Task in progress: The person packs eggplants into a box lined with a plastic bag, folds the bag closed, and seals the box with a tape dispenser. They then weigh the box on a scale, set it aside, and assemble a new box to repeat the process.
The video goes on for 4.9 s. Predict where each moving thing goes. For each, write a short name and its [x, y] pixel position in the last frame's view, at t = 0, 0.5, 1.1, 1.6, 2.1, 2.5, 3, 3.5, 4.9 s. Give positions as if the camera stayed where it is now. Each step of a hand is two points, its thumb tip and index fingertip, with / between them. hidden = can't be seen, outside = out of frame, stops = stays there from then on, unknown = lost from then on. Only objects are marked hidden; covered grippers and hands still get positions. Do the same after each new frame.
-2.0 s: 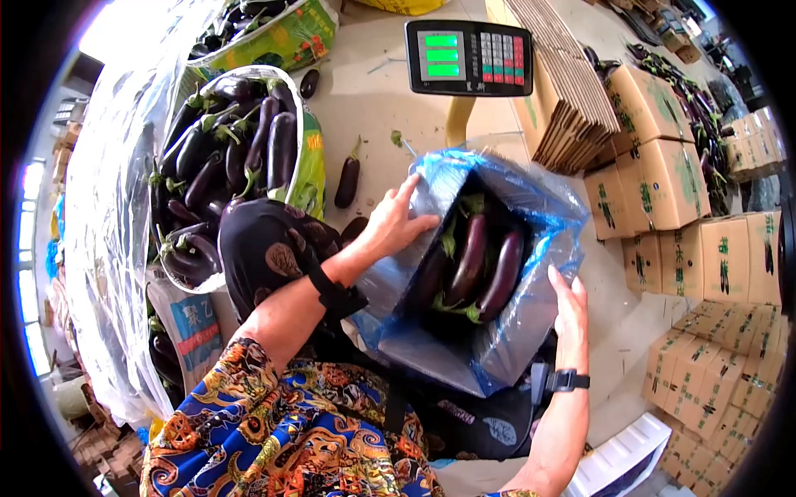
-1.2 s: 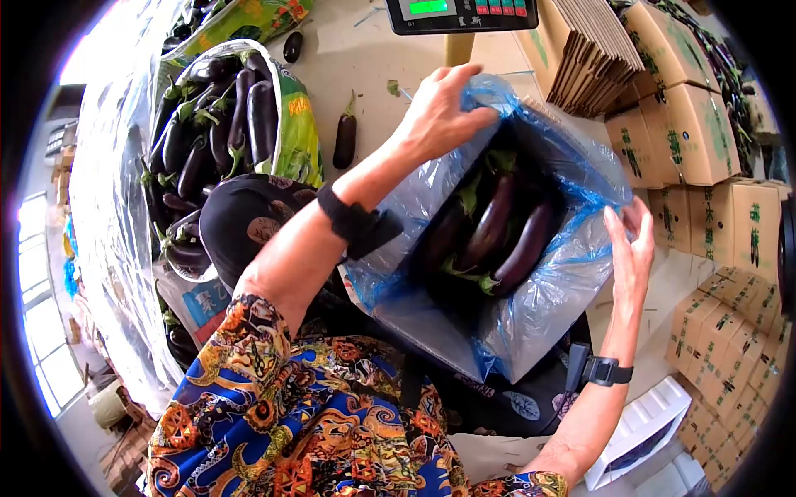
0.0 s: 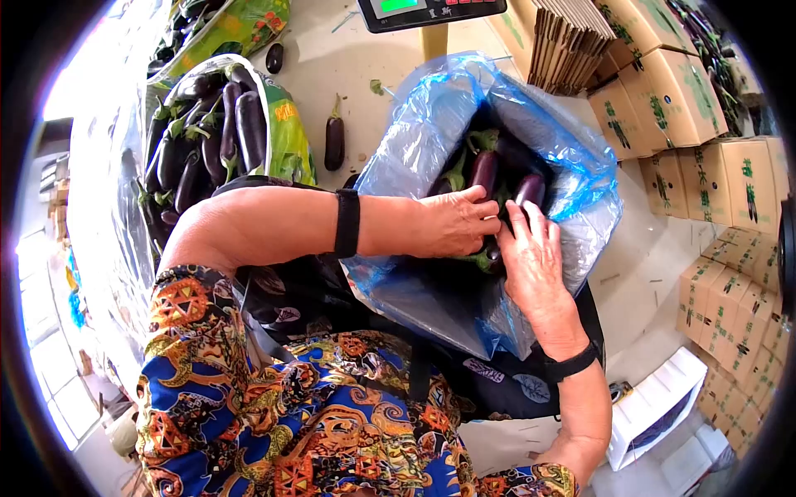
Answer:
blue plastic bag: [483, 209] [483, 209] [483, 209] [483, 209] [483, 209] [483, 209] [483, 209] [483, 209] [477, 224]
long purple eggplant: [480, 186] [470, 166] [432, 144] [461, 245] [464, 227] [470, 248] [470, 250] [458, 243] [463, 245]
dark purple eggplant: [524, 205] [525, 214] [561, 232] [491, 268] [497, 252] [499, 269] hidden hidden [497, 263]
left hand: [463, 244]/[463, 236] [456, 243]/[463, 237] [460, 132]/[464, 114] [483, 240]/[479, 203] [468, 221]/[472, 185] [485, 242]/[495, 202] [480, 217]/[500, 191] [461, 194]/[479, 166] [492, 131]/[500, 126]
right hand: [507, 248]/[501, 222] [491, 267]/[486, 253] [588, 243]/[586, 204] [513, 237]/[523, 230] [533, 205]/[517, 204] [518, 211]/[528, 198] [492, 239]/[514, 208] [464, 243]/[488, 198] [544, 215]/[572, 191]

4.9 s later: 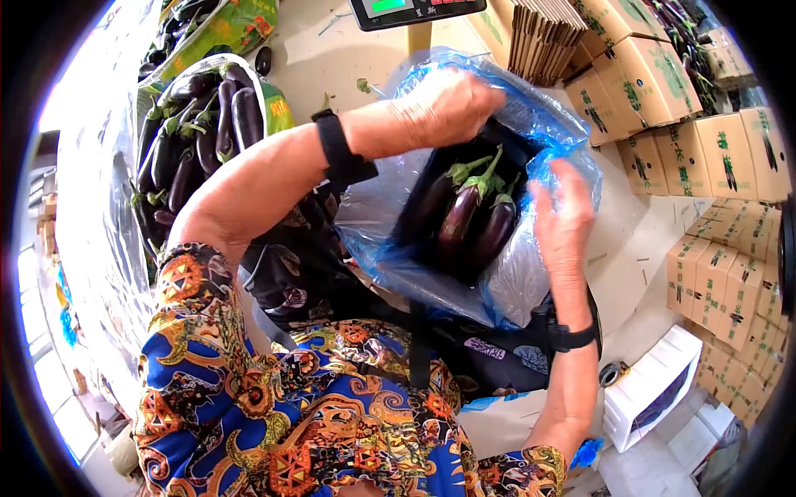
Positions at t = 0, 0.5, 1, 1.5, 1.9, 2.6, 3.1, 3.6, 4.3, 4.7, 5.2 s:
blue plastic bag: [470, 196] [468, 193] [463, 194] [463, 194] [461, 203] [448, 210] [443, 226] [457, 236] [449, 246] [476, 211] [459, 211]
long purple eggplant: [458, 219] [458, 219] [453, 226] [449, 222] [442, 222] [442, 222] hidden hidden hidden hidden hidden
left hand: [479, 112]/[485, 108] [468, 70]/[478, 54] [470, 201]/[469, 182] [477, 187]/[484, 178] [455, 110]/[473, 86] [407, 132]/[410, 100] [406, 208]/[409, 158] [393, 213]/[388, 227] [384, 243]/[373, 253] [435, 262]/[437, 256] [461, 213]/[479, 192]
right hand: [531, 184]/[555, 163] [574, 140]/[578, 140] [566, 192]/[579, 167] [480, 230]/[494, 206] [570, 162]/[587, 140] [550, 238]/[569, 214] [505, 282]/[522, 266] [547, 293]/[541, 292] [499, 320]/[497, 323] [474, 291]/[493, 249] [441, 280]/[439, 259]

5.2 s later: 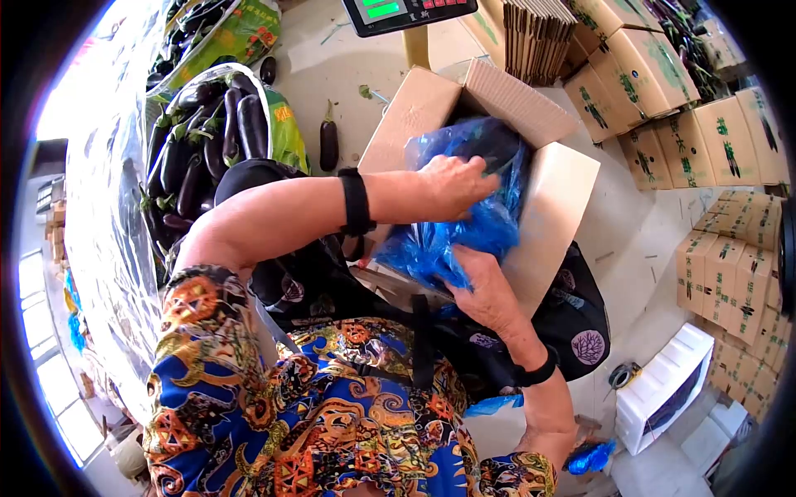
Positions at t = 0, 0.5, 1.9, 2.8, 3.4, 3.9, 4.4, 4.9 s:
blue plastic bag: [458, 205] [456, 202] [470, 190] [472, 184] [474, 186] [459, 188] [462, 194] [459, 187]
left hand: [461, 209]/[479, 188] [451, 160]/[443, 114] [437, 255]/[451, 247] [495, 215]/[513, 211] [481, 209]/[486, 197] [488, 156]/[496, 142] [494, 131]/[505, 127] [469, 170]/[488, 155]
right hand: [442, 276]/[439, 255] [467, 272]/[468, 261] [513, 196]/[501, 192] [451, 227]/[444, 216] [507, 162]/[505, 156] [467, 195]/[486, 165] [448, 192]/[483, 156] [428, 301]/[451, 235]

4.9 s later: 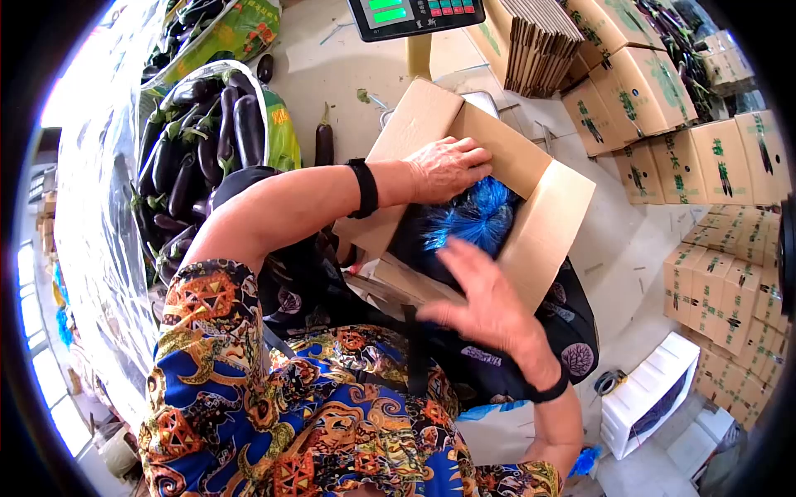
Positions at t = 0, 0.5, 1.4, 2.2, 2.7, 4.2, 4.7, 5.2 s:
cardboard box: [463, 209] [467, 202] [445, 188] [463, 194] [463, 193] [463, 207] [473, 199] [470, 199]
yellow tape dispenser: hidden hidden hidden hidden hidden [601, 227] [464, 193] [478, 189]
left hand: [467, 184]/[486, 169] [479, 214]/[485, 175] [424, 102]/[410, 78] [484, 178]/[492, 137] [485, 160]/[499, 132] [470, 186]/[502, 144] [483, 163]/[502, 138] [441, 142]/[449, 155]
right hand: [424, 314]/[448, 250] [454, 257]/[483, 223] [426, 278]/[467, 227] [426, 283]/[459, 227] [597, 325]/[597, 319] [594, 242]/[600, 218] [466, 220]/[490, 177] [467, 217]/[497, 176]

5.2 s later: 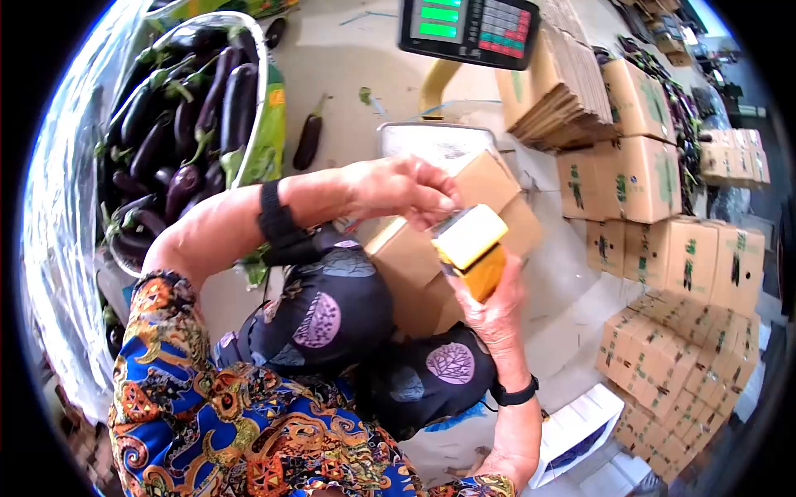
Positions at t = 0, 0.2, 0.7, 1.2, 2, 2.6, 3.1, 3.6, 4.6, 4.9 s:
cardboard box: [450, 242] [450, 242] [450, 242] [450, 242] [450, 242] [448, 249] [445, 254] [434, 239] [430, 206] [430, 206]
yellow tape dispenser: [471, 252] [462, 246] [456, 241] [473, 258] [469, 256] [470, 253] [509, 322] [484, 302] [452, 189] [483, 259]
left hand: [456, 202]/[456, 214] [448, 211]/[447, 218] [401, 160]/[396, 172] [386, 163]/[379, 160] [414, 180]/[412, 175] [509, 212]/[521, 194] [508, 207]/[520, 193] [436, 183]/[442, 193] [442, 142]/[440, 133] [444, 141]/[436, 136]
right hand: [452, 276]/[494, 246] [452, 274]/[491, 242] [449, 278]/[490, 241] [465, 290]/[502, 253] [467, 287]/[502, 254] [477, 287]/[507, 259] [506, 339]/[531, 321] [475, 312]/[499, 301] [453, 226]/[484, 204] [476, 286]/[508, 267]

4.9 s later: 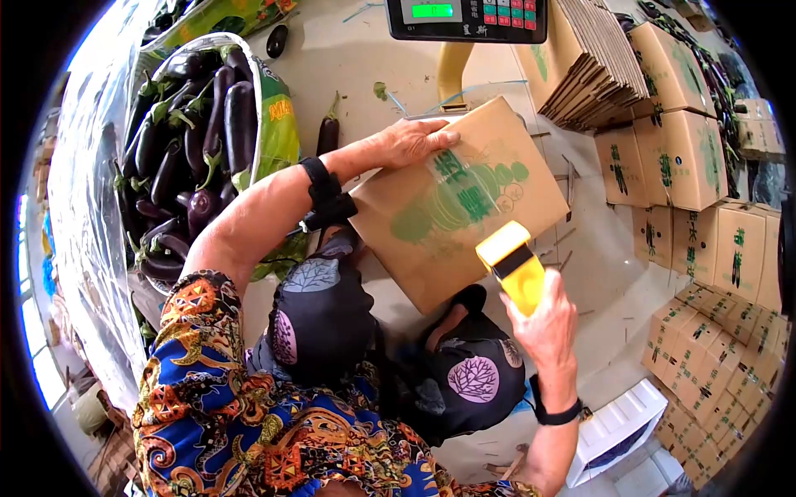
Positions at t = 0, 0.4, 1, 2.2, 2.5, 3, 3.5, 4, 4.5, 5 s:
cardboard box: [458, 205] [459, 203] [483, 232] [451, 192] [448, 191] [455, 195] [461, 202] [501, 270] [454, 253] [483, 218]
yellow tape dispenser: [514, 266] [505, 277] [541, 294] [518, 300] [510, 303] [496, 255] [515, 267] [617, 271] [541, 233] [600, 316]
left hand: [459, 135]/[454, 128] [460, 134]/[457, 136] [460, 159]/[466, 182] [458, 132]/[452, 125] [458, 123]/[446, 123] [465, 131]/[454, 122] [472, 147]/[471, 119] [498, 302]/[546, 283] [389, 202]/[403, 221] [467, 118]/[462, 108]
right hand: [506, 296]/[542, 274] [497, 293]/[522, 275] [533, 315]/[563, 296] [504, 313]/[535, 300] [501, 318]/[526, 309] [502, 273]/[509, 253] [503, 284]/[516, 262] [625, 276]/[619, 254] [545, 223]/[538, 215] [626, 316]/[593, 283]

